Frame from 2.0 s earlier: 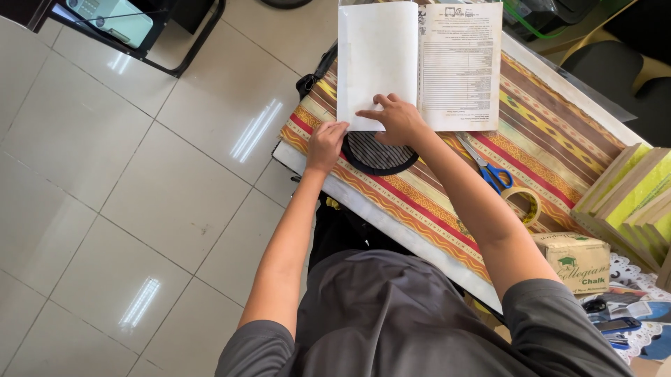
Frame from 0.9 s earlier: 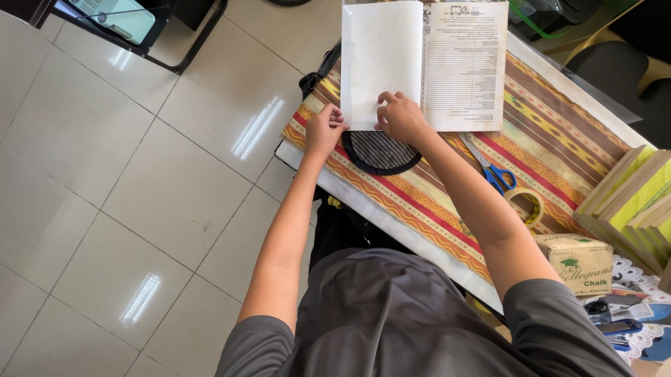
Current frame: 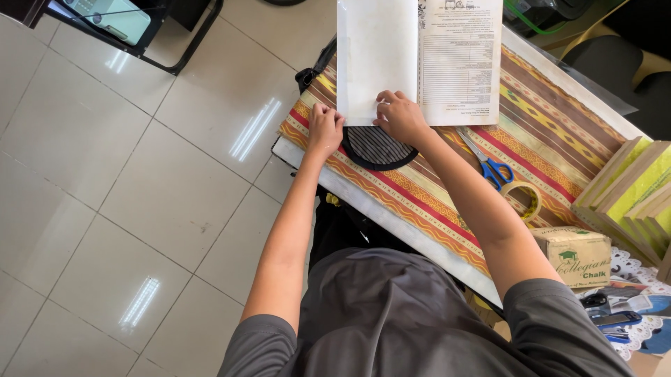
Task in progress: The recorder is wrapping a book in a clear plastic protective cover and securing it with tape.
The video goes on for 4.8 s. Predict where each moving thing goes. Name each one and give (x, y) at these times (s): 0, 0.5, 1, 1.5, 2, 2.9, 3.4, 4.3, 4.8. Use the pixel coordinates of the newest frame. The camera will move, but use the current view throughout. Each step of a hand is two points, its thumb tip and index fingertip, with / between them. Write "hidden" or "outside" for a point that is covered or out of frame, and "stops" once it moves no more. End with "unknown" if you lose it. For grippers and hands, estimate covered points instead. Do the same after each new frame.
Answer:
right hand: (375, 123)/(382, 119) (391, 125)/(401, 125) (408, 122)/(411, 120) (407, 121)/(413, 120) (408, 121)/(419, 109) (400, 131)/(384, 120) (375, 127)/(346, 115) (378, 128)/(347, 117) (380, 131)/(348, 123)

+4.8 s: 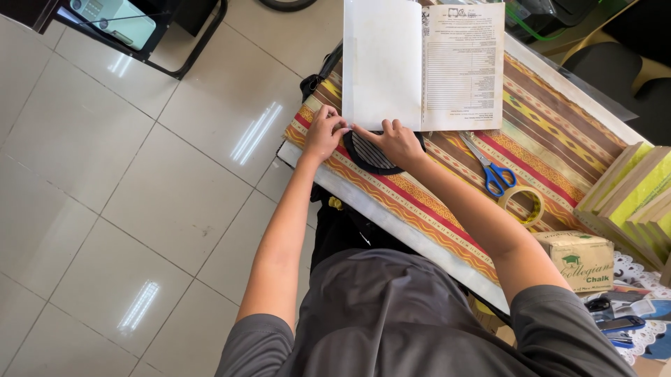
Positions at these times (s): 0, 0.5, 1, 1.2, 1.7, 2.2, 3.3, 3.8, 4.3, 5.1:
left hand: (347, 130)/(344, 126) (350, 128)/(348, 126) (349, 126)/(349, 116) (348, 126)/(347, 122) (347, 125)/(348, 121) (342, 124)/(344, 118) (347, 122)/(346, 113) (350, 122)/(351, 118) (360, 129)/(360, 121) (390, 146)/(382, 115)
right hand: (382, 136)/(351, 127) (383, 135)/(351, 128) (380, 135)/(352, 128) (381, 135)/(351, 126) (381, 134)/(352, 123) (380, 133)/(353, 119) (380, 130)/(351, 120) (392, 129)/(367, 117) (414, 120)/(416, 111) (407, 120)/(417, 109)

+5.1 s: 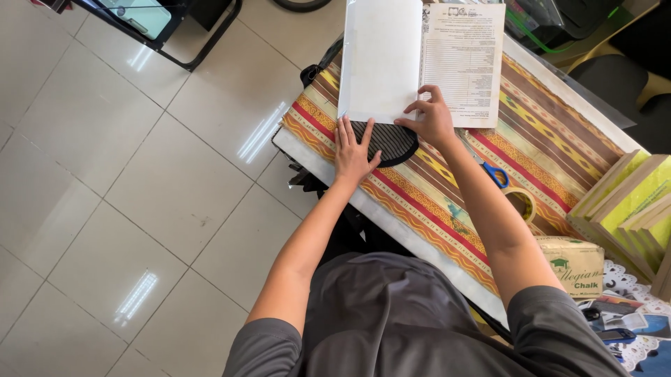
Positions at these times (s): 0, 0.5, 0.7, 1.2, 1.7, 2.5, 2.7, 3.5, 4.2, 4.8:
small strip of clear tape: hidden hidden hidden hidden hidden hidden hidden hidden (275, 127) (293, 128)
left hand: (379, 149)/(373, 117) (388, 161)/(377, 119) (389, 164)/(381, 121) (390, 165)/(380, 118) (393, 165)/(380, 116) (395, 166)/(384, 118) (395, 166)/(384, 118) (395, 165)/(385, 116) (395, 168)/(387, 117) (400, 164)/(391, 125)
right hand: (397, 124)/(407, 114) (399, 120)/(406, 114) (399, 119)/(406, 113) (398, 118)/(405, 112) (400, 116)/(405, 111) (404, 120)/(403, 108) (402, 122)/(402, 110) (264, 154)/(261, 145) (281, 154)/(279, 147) (295, 133)/(295, 130)

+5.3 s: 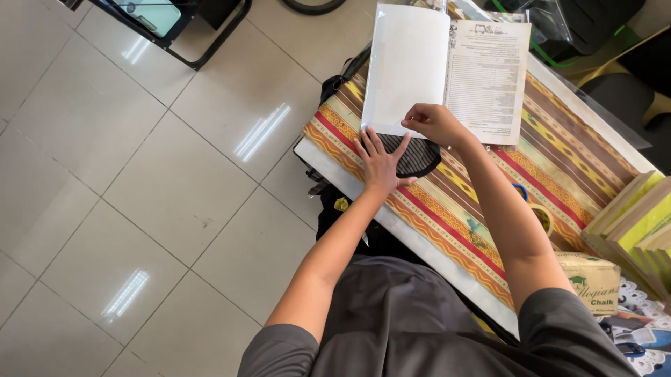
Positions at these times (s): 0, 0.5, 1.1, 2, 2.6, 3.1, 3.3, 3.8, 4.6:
small strip of clear tape: (403, 124) (389, 127) (387, 127) (384, 127) (388, 129) hidden hidden hidden hidden
right hand: (405, 123)/(407, 122) (390, 129)/(399, 126) (388, 126)/(397, 126) (385, 127)/(401, 118) (387, 130)/(403, 123) (411, 132)/(423, 132) (417, 131)/(425, 131) (418, 129)/(423, 134) (407, 121)/(405, 124)

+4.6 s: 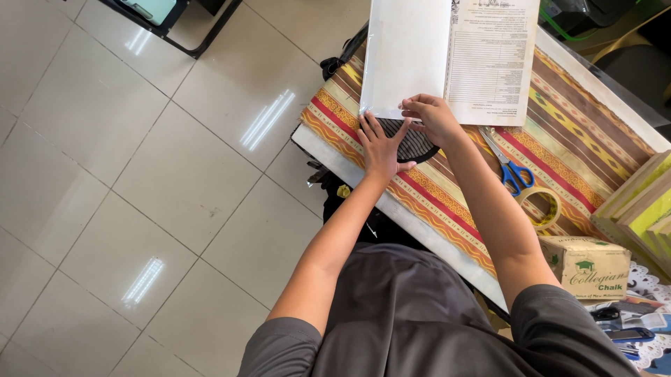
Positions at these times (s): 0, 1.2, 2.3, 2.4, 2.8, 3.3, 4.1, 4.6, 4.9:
left hand: (413, 166)/(408, 115) (412, 168)/(409, 116) (409, 171)/(407, 117) (409, 171)/(408, 117) (406, 175)/(409, 116) (405, 174)/(408, 116) (401, 183)/(413, 121) (400, 195)/(415, 134) (404, 194)/(407, 130)
right hand: (408, 101)/(405, 104) (420, 108)/(427, 111) (411, 108)/(415, 112) (415, 111)/(422, 115) (418, 113)/(424, 116) (419, 111)/(426, 116) (421, 119)/(429, 122) (425, 125)/(433, 129) (427, 128)/(433, 132)

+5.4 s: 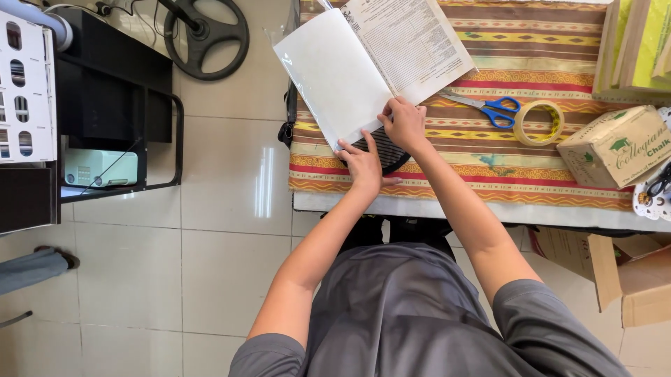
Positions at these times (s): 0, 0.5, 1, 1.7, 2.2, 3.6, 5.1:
open book with clear plastic cover: (372, 58) (372, 58) (372, 58) (372, 58) (372, 58) (372, 58) (398, 62)
left hand: (395, 187)/(362, 130) (398, 189)/(359, 131) (395, 184)/(354, 133) (397, 178)/(360, 129) (397, 183)/(364, 132) (396, 176)/(366, 126) (382, 146)/(349, 142)
right hand: (380, 117)/(387, 117) (380, 114)/(394, 105) (387, 108)/(392, 105) (377, 111)/(376, 107) (355, 129)/(352, 129) (352, 128)/(348, 123) (413, 94)/(424, 65)

